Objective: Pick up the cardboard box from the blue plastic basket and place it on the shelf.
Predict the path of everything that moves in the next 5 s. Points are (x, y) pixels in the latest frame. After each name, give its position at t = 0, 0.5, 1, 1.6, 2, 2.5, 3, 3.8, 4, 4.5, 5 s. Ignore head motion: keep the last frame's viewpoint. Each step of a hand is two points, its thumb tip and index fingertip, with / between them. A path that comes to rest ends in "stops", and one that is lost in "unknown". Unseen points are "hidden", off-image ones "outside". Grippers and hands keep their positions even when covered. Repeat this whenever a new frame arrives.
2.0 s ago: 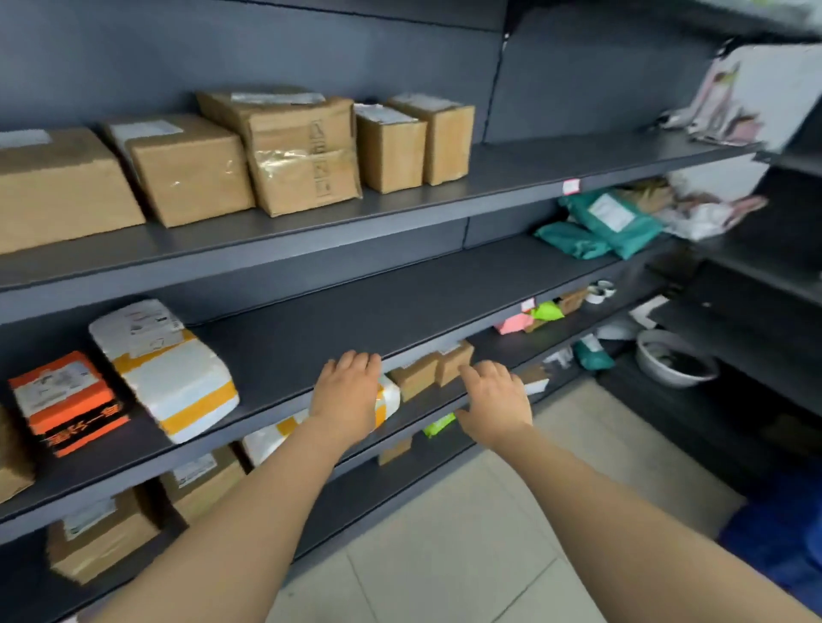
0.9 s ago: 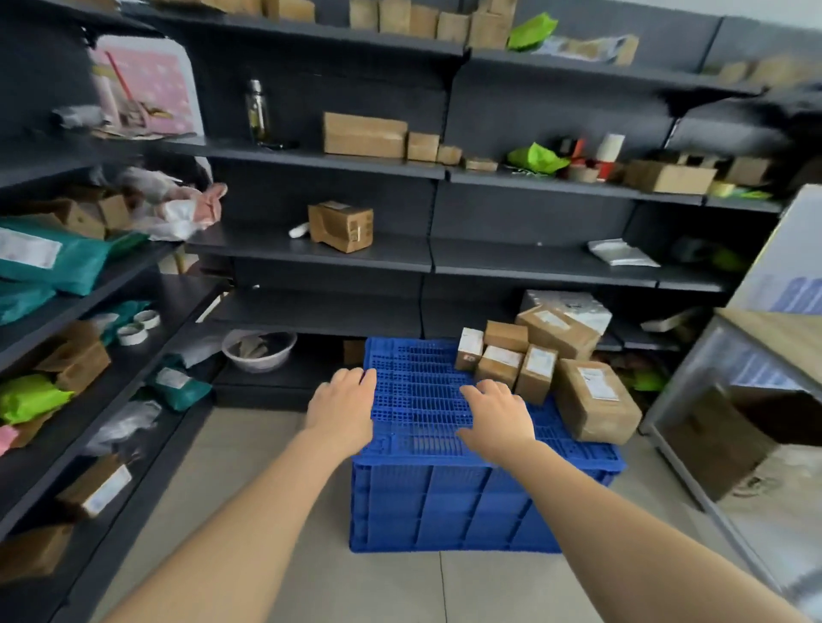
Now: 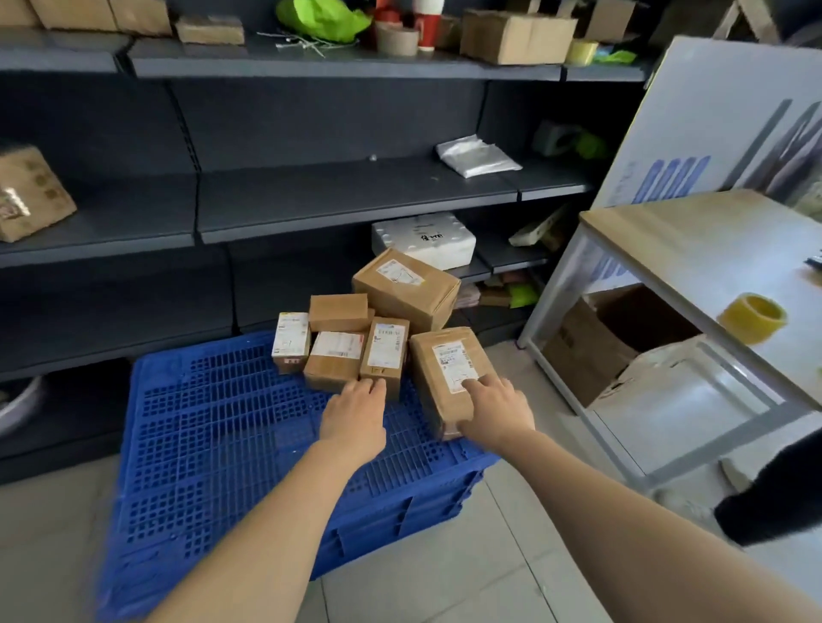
medium taped cardboard box marked 1-7: (452, 378) (455, 376) (451, 385) (411, 366) (256, 487) hidden hidden hidden hidden hidden hidden
left hand: (383, 421)/(380, 372) (446, 398)/(431, 370) (453, 404)/(434, 394) (443, 405)/(412, 383) (302, 584)/(228, 603) unknown
right hand: (457, 420)/(461, 384) (490, 394)/(494, 377) (492, 390)/(497, 389) (479, 359)/(473, 335) (355, 459)/(333, 416) unknown

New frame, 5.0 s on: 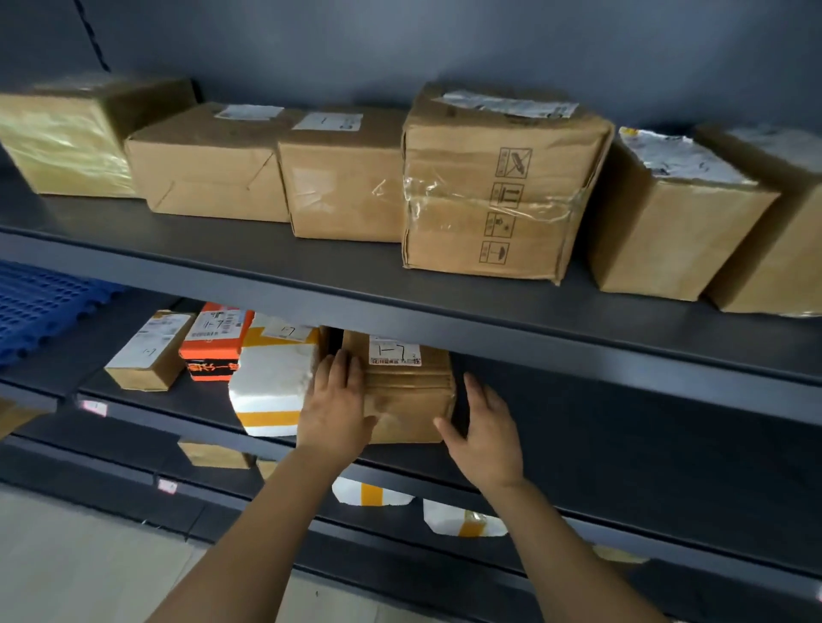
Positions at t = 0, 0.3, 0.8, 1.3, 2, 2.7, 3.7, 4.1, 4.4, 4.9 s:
medium taped cardboard box marked 1-7: (399, 387) (393, 369) stops
left hand: (382, 405)/(354, 347) (392, 447)/(402, 379) outside unknown
right hand: (437, 413)/(469, 369) (487, 480)/(526, 424) outside unknown

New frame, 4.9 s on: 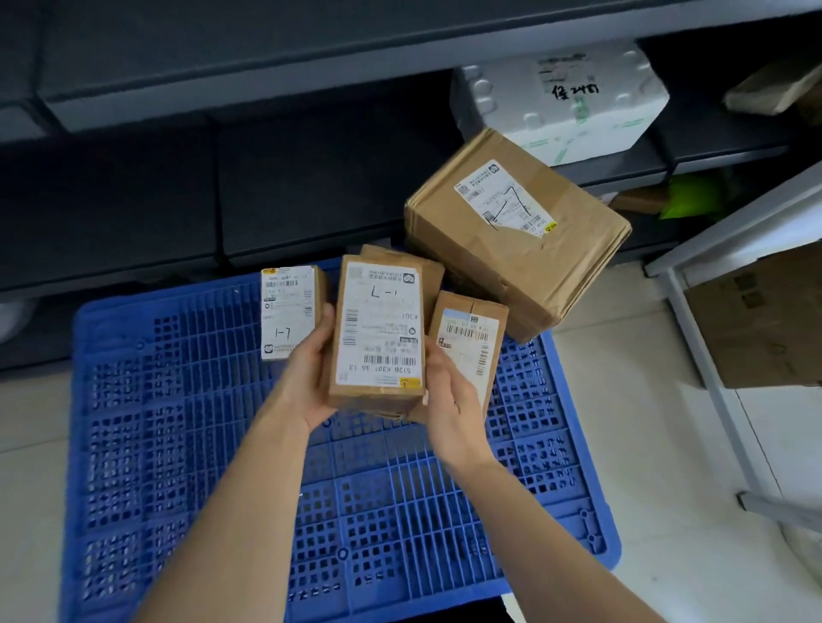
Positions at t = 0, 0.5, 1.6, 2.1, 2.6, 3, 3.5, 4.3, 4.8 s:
small flat cardboard box marked 1-7: (379, 330) (346, 344) (353, 339) (327, 360) (164, 474) outside hidden hidden hidden
small cardboard box with white label and red sticker: (292, 312) (292, 312) (298, 330) (260, 362) (87, 535) outside hidden hidden hidden
left hand: (336, 305)/(374, 311) (306, 324)/(303, 313) (318, 350)/(295, 340) (238, 375)/(254, 373) (34, 608)/(59, 564) outside unknown
right hand: (428, 352)/(408, 331) (364, 352)/(421, 319) (346, 341)/(383, 322) (325, 370)/(348, 341) (191, 503)/(192, 444) outside unknown

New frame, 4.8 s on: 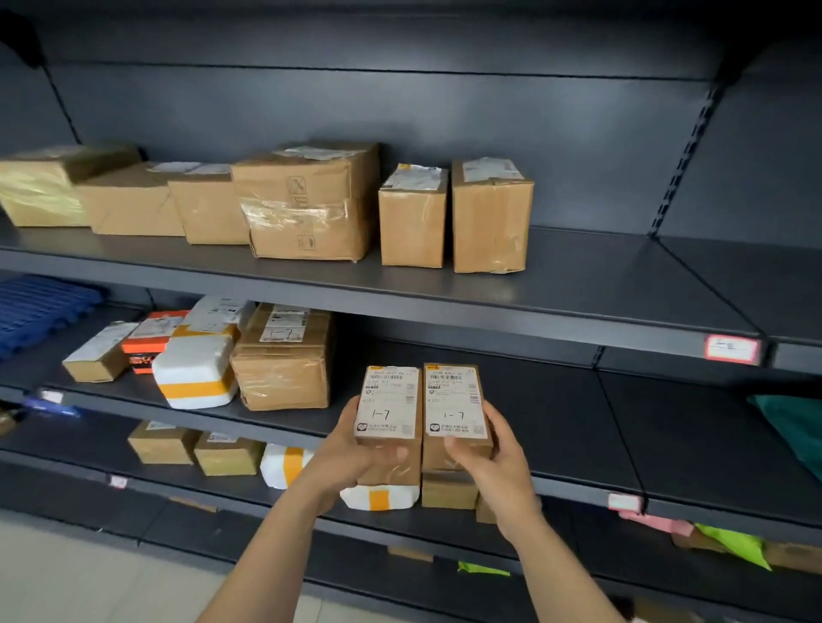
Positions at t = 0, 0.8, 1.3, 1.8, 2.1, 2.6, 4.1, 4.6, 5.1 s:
small flat cardboard box marked 1-7: (456, 414) (414, 385) stops
small cardboard box with white label and red sticker: (389, 421) (374, 380) stops
left hand: (412, 455)/(378, 398) (376, 391)/(351, 353) (362, 431)/(380, 384) outside outside unknown
right hand: (444, 444)/(471, 400) (406, 402)/(420, 378) (429, 463)/(453, 424) outside unknown

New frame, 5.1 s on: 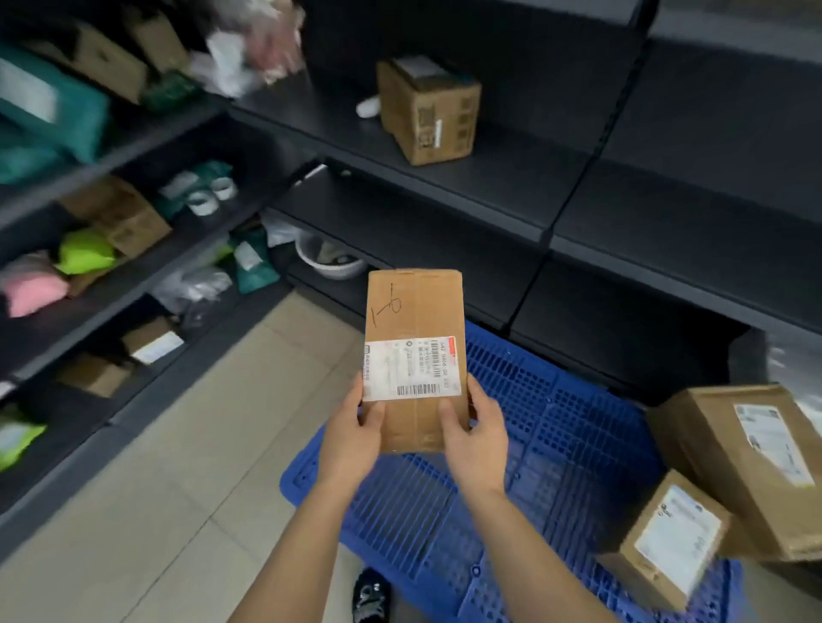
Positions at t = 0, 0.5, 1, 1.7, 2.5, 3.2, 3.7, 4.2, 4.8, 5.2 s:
cardboard box with crosswise white and red label: (415, 360) (53, 328) outside outside outside outside stops
left hand: (379, 396)/(375, 362) outside outside outside outside outside outside outside/(42, 532) (553, 620)/(607, 560) (619, 578)/(643, 533)
right hand: (444, 397)/(464, 369) (105, 348)/(132, 306) outside outside outside outside outside outside outside outside

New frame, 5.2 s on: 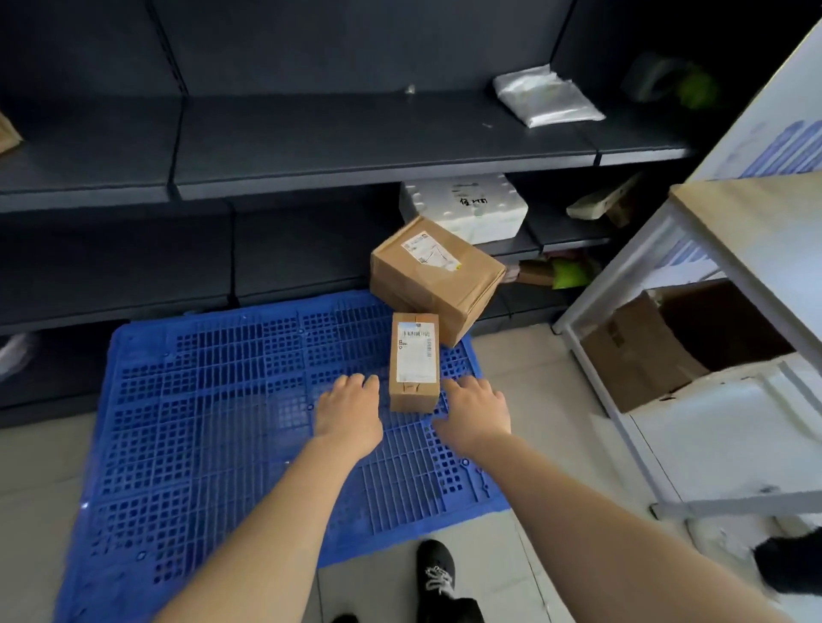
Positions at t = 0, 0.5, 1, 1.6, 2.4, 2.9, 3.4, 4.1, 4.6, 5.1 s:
narrow cardboard box with white and blue label: (415, 361) (415, 352) (364, 356) outside hidden hidden hidden hidden hidden hidden
left hand: (373, 413)/(373, 371) (403, 379)/(388, 362) (363, 393)/(349, 372) outside unknown
right hand: (432, 414)/(444, 383) (419, 382)/(430, 374) (381, 387)/(383, 358) (33, 542)/outside unknown

